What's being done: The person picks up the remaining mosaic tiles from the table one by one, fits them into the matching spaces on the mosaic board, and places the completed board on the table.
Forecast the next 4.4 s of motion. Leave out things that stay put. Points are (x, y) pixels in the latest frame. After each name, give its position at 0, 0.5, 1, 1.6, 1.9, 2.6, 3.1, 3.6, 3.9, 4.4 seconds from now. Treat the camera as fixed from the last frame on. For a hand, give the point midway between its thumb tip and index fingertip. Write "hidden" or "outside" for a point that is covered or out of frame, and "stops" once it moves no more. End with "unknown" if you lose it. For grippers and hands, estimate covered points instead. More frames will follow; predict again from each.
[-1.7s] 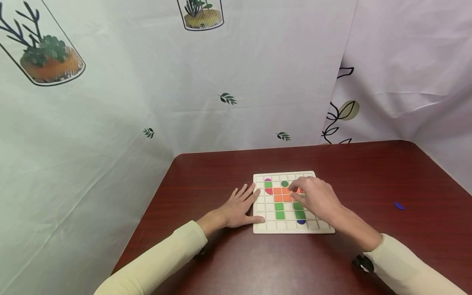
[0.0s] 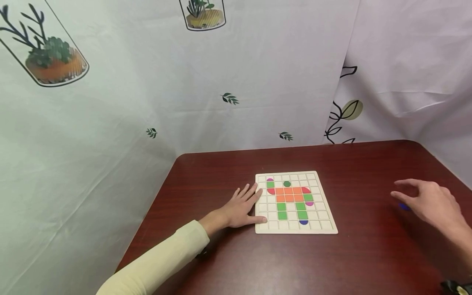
blue semicircle mosaic tile: (404, 206) (403, 206) (402, 206) (401, 206) (399, 206) (398, 208) (391, 203) (381, 195) (367, 191) (343, 189)
right hand: (398, 190) (409, 202) (410, 206) (408, 209) (407, 209) (406, 210) (395, 205) (383, 197) (370, 193) (347, 190)

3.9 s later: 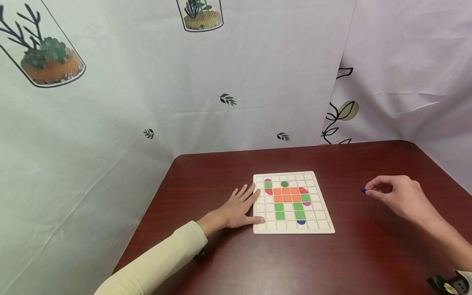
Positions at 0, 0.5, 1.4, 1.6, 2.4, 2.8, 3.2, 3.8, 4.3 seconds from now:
blue semicircle mosaic tile: (364, 191) (340, 188) (301, 198) (292, 204) (281, 222) stops
right hand: (367, 193) (344, 190) (301, 202) (291, 207) (281, 224) stops

